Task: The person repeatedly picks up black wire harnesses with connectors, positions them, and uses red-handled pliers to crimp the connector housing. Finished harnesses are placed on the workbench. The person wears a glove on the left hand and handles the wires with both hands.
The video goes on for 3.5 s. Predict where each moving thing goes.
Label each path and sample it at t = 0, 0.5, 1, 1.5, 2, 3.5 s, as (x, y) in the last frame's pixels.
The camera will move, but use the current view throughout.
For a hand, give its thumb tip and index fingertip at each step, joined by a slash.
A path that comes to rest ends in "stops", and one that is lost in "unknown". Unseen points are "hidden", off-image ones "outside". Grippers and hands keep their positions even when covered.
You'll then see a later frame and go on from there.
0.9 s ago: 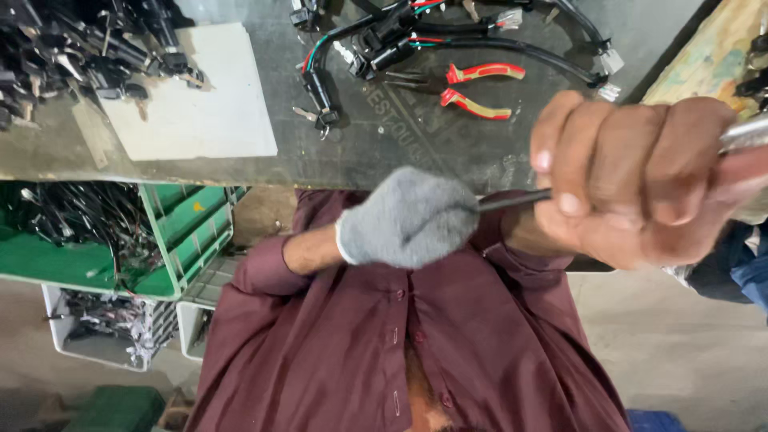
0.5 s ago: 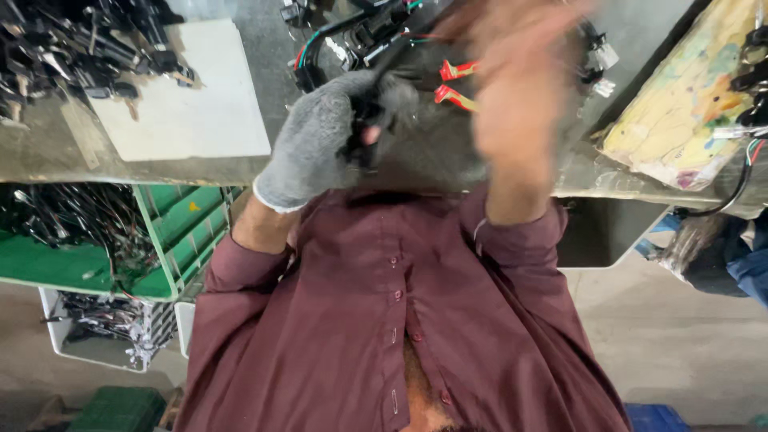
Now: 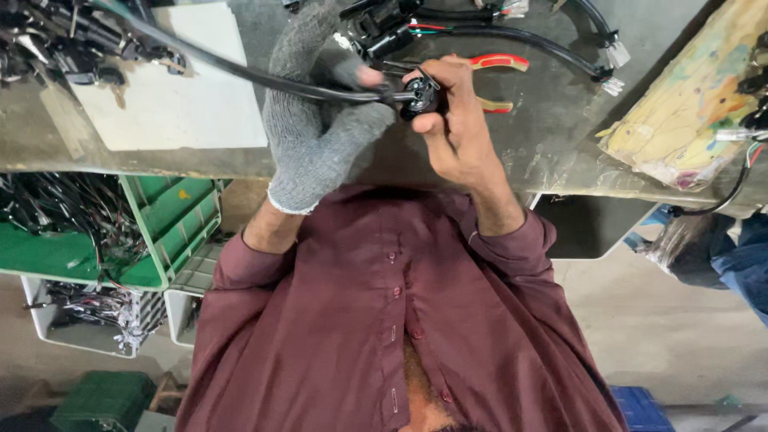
black wire harness with round connector housing: (360, 96) (394, 79) (396, 79) (392, 117) (361, 83) (410, 110)
red-handled pliers: (482, 79) (482, 79) (482, 79) (482, 79) (452, 74) (441, 132)
left hand: (383, 111)/(344, 40) (408, 112)/(395, 63) (402, 135)/(423, 86) (399, 166)/(410, 152) (351, 87)/(369, 71) (396, 148)/(384, 97)
right hand: (408, 120)/(415, 74) (423, 119)/(423, 80) (411, 122)/(406, 108) (406, 171)/(385, 134) (416, 109)/(467, 56) (418, 128)/(437, 115)

